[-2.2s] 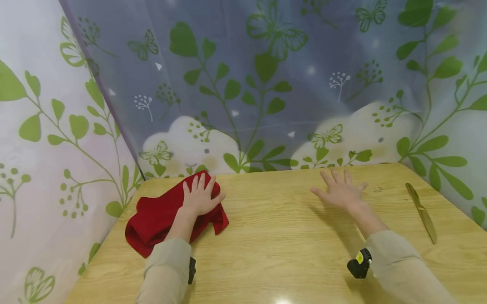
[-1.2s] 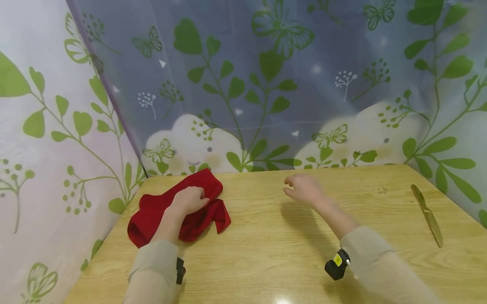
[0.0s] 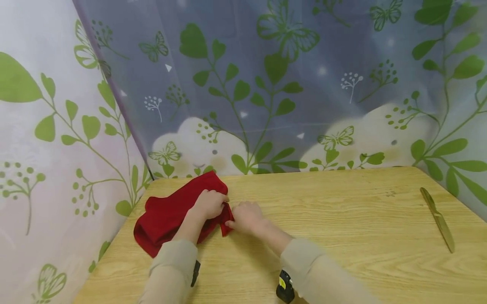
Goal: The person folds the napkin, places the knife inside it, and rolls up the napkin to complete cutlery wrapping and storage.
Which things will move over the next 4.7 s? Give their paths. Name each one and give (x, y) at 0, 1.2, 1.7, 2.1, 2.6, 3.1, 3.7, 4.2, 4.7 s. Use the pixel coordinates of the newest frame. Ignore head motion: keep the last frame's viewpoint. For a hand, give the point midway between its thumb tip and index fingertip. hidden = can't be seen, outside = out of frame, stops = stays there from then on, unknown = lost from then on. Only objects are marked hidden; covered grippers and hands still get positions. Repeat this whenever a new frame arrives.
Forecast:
red cloth napkin: (180, 213) (188, 213) (211, 212) (224, 205) (236, 200) (246, 196) (256, 207) (259, 204) (265, 198)
left hand: (226, 201) (226, 194) (222, 186) (220, 179) (219, 173) (218, 169) (207, 171) (202, 166) (198, 155)
right hand: (233, 219) (256, 196) (271, 182) (282, 171) (297, 160) (315, 149) (339, 157) (352, 151) (367, 142)

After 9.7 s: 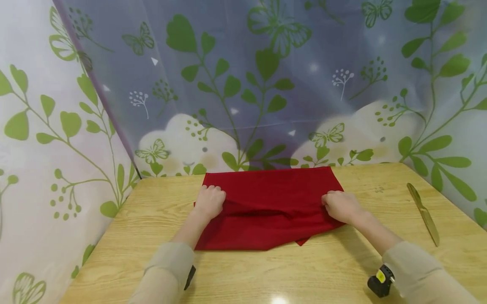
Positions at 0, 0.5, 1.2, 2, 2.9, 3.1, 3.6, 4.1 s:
left hand: (221, 199) (231, 219) (244, 241) (236, 234) (249, 230) (264, 243) (223, 236) (199, 221)
right hand: (321, 203) (309, 217) (302, 239) (300, 225) (341, 197) (342, 194) (354, 187) (366, 183)

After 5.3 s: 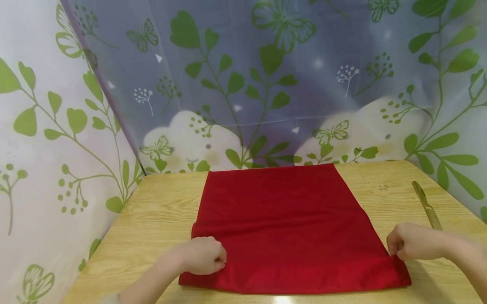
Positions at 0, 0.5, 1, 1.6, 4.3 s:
left hand: (221, 263) (219, 263) (217, 252) (214, 249) (251, 248)

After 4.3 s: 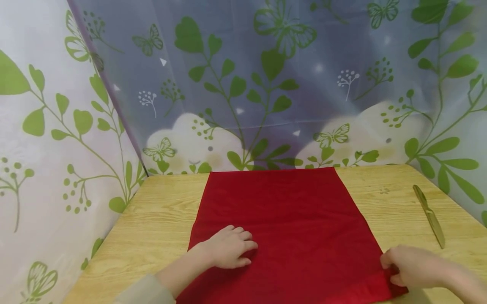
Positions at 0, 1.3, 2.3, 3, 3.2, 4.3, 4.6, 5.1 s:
red cloth napkin: (283, 233) (273, 232) (261, 231) (251, 223) (249, 221) (245, 208) stops
left hand: (252, 250) (244, 239) (243, 206) (235, 190) (234, 184) (219, 155) (223, 158) (220, 166)
right hand: (383, 269) (311, 215) (255, 208) (258, 220) (263, 234) (255, 249) stops

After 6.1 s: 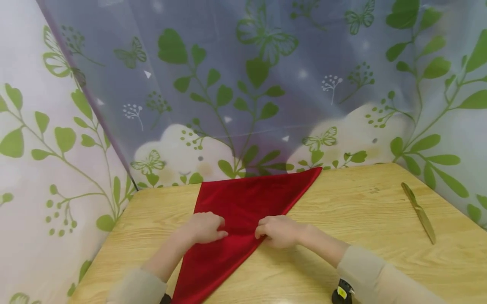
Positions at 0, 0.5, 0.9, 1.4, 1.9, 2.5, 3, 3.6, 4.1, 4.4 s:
red cloth napkin: (234, 220) (235, 221) (236, 220) (236, 220) (240, 218) (254, 221) (267, 222) (280, 230) (285, 234) (285, 234)
left hand: (225, 230) (244, 253) (244, 253) (240, 256) (229, 258) (226, 258) (230, 253) (237, 261) (237, 267) (239, 269)
right hand: (262, 236) (273, 217) (279, 210) (289, 202) (298, 209) (312, 227) (324, 238) (341, 256) (347, 260) (347, 264)

